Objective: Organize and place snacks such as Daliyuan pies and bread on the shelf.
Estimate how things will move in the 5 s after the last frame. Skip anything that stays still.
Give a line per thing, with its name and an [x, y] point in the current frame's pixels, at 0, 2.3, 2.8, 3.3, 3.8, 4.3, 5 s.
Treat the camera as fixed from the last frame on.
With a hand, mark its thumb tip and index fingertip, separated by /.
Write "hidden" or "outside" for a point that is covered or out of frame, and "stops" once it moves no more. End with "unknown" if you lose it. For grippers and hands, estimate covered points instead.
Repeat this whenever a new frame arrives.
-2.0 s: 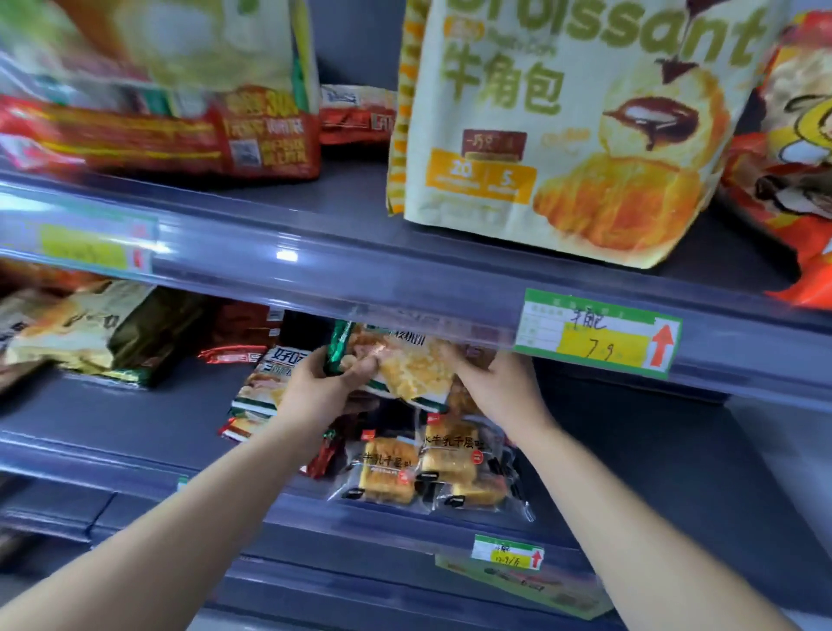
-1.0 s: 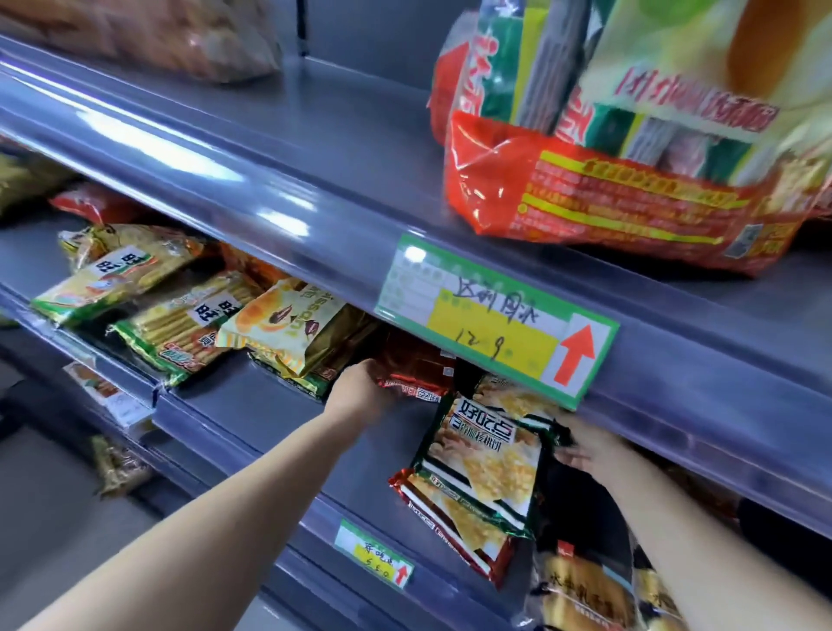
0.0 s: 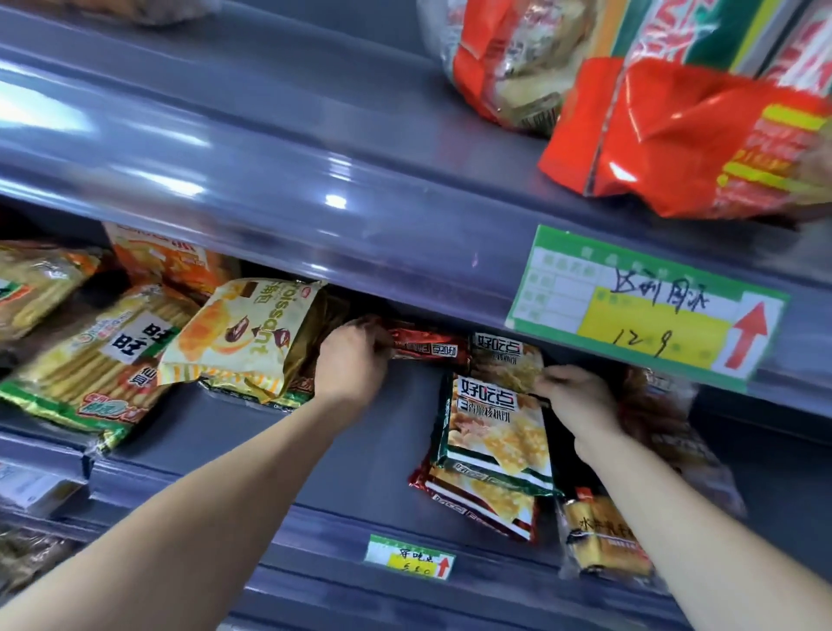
red Haochidian biscuit pack: [424, 342] [518, 389] [522, 364] stops
red Haochidian biscuit pack: outside outside outside outside outside [824, 92] [752, 10]
green Daliyuan pie bag: [709, 91] [709, 91] [709, 91] [709, 91] [709, 91] outside outside
left hand: [389, 342]/[387, 336] [570, 411]/[578, 404] [653, 536]/[630, 464] unknown
right hand: [534, 374]/[539, 369] [597, 406]/[578, 405] [789, 541]/[749, 490] unknown

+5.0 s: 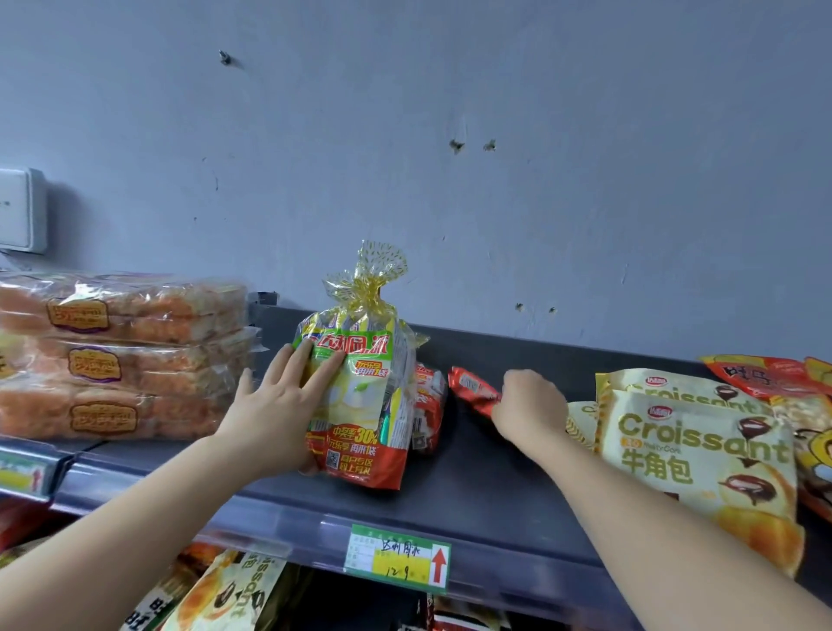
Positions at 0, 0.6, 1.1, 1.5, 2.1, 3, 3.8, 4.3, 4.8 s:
red Haochidian biscuit pack: [478, 393] [432, 294] [387, 370] [396, 379] outside outside outside stops
green Daliyuan pie bag: [358, 393] [349, 399] [338, 410] stops
cream croissant bag: [231, 592] [231, 592] [231, 592] [231, 592] [231, 592] [231, 592] [231, 592] [234, 600] [242, 618]
left hand: [320, 458]/[337, 338] [379, 384]/[351, 336] [292, 333]/[344, 377] [336, 403]/[328, 334] outside outside outside/[174, 602] outside outside
right hand: [507, 399]/[507, 396] [502, 316]/[502, 318] [478, 400]/[474, 415] [489, 489]/[505, 423] outside outside [335, 616]/[342, 602] [253, 627]/[278, 610] outside

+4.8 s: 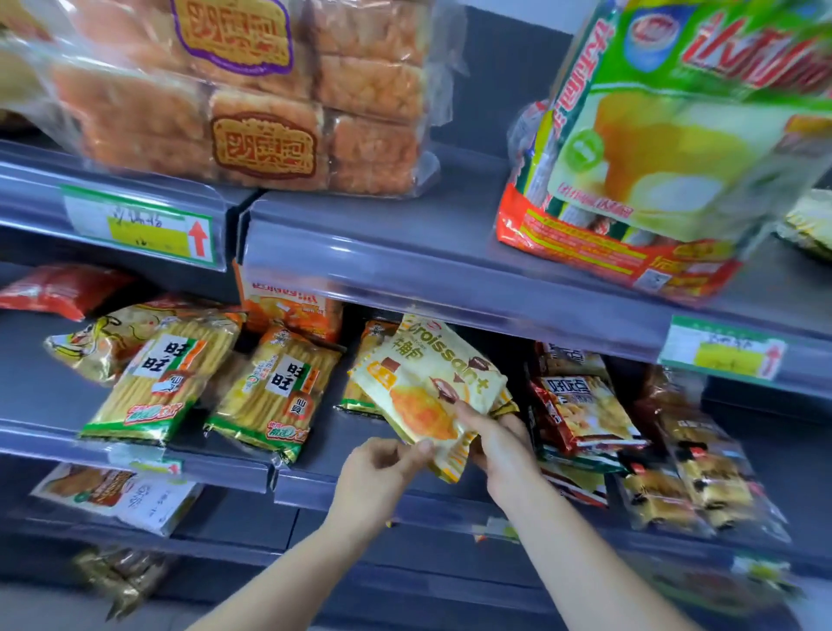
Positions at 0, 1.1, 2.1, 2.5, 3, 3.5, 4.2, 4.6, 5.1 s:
cream croissant bag: [429, 386] outside outside outside stops
Want Want rice cracker pack: [162, 377] [162, 377] [162, 377] [162, 377] [162, 377] [162, 377] [162, 377] [173, 370] [153, 329]
Want Want rice cracker pack: [276, 390] [276, 390] [276, 390] [276, 390] [276, 390] [276, 390] [276, 390] [279, 390] [234, 340]
left hand: [433, 435]/[409, 474] outside outside outside outside outside [182, 473]/[169, 457] [194, 431]/[147, 383] [78, 366]/[86, 359]
right hand: [451, 406]/[465, 404] outside outside outside outside/[719, 588] [393, 571]/[391, 521] [294, 427]/[305, 411] [282, 423]/[299, 428] [267, 356]/[263, 362]

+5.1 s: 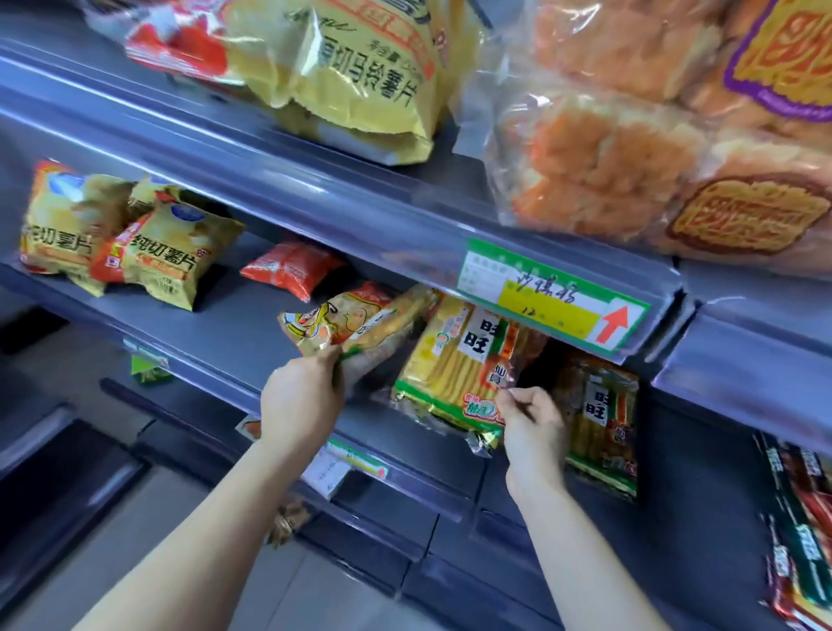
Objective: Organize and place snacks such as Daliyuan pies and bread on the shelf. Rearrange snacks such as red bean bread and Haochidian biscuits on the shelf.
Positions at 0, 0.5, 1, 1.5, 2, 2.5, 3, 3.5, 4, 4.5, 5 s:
Want Want rice cracker pack: [383, 332] [327, 410] [412, 354] stops
Want Want rice cracker pack: [465, 364] [380, 335] [350, 351] [345, 344] [350, 351] stops
small clear-wrapped milk bread: hidden hidden [433, 391] [475, 386] [501, 373] [803, 542] outside outside outside outside outside
left hand: [334, 366]/[337, 357] [332, 345]/[329, 353] [321, 372]/[298, 358] [413, 394]/[395, 321] [498, 388]/[502, 384] [778, 542]/[761, 509] outside outside outside outside outside
right hand: [501, 391]/[502, 401] [406, 364]/[408, 376] [432, 401]/[438, 413] [505, 356]/[503, 353] [562, 366]/[556, 380] outside outside outside outside outside outside

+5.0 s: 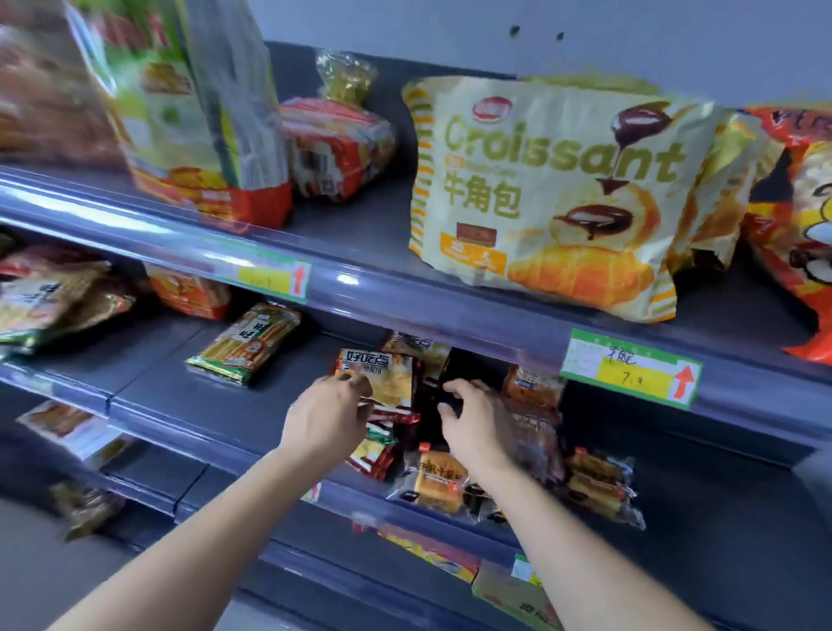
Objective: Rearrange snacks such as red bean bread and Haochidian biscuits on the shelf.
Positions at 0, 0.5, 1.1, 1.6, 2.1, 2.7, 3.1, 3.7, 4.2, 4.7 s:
Want Want rice cracker pack: [246, 341] [246, 341] [243, 341] [202, 328] [113, 298] [68, 290] [66, 286] [40, 277] [35, 282] [30, 295]
orange Daliyuan pie bag: [189, 291] [189, 291] [189, 291] [189, 291] [189, 291] [198, 288] [201, 290] [172, 276] [167, 307] [108, 354]
left hand: [369, 398]/[371, 384] [146, 378]/[148, 379] [150, 355]/[156, 351] [136, 325]/[135, 325] [58, 296]/[48, 306] outside [25, 289]/[10, 275] [38, 302]/[37, 285] [46, 301]/[47, 288] outside/[10, 326]
right hand: [443, 396]/[444, 377] [247, 368]/[255, 353] [227, 357]/[259, 362] [195, 333]/[203, 343] [86, 323]/[82, 330] [173, 276]/[201, 280] [190, 272]/[207, 280] [153, 250]/[171, 250] [146, 244]/[166, 250] [76, 278]/[77, 291]

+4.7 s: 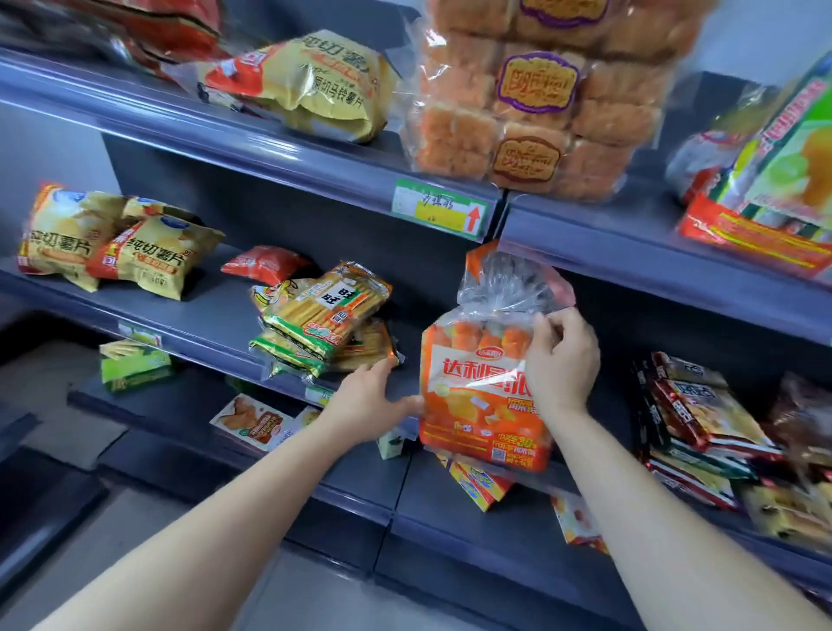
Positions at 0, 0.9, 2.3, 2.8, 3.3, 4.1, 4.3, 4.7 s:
green Daliyuan pie bag: [774, 176] hidden [773, 130] [818, 128] outside outside stops
orange Daliyuan pie bag: [489, 384] outside outside outside outside outside outside hidden
left hand: [426, 395]/[393, 351] outside [805, 179]/[681, 109] [786, 232]/[720, 131] [816, 255]/[759, 154] [578, 397]/[535, 372] [425, 427]/[387, 395] [174, 436]/[158, 408]
right hand: [543, 316]/[540, 329] outside outside outside outside [692, 388]/[682, 358] [556, 403]/[540, 370] [307, 412]/[310, 381]

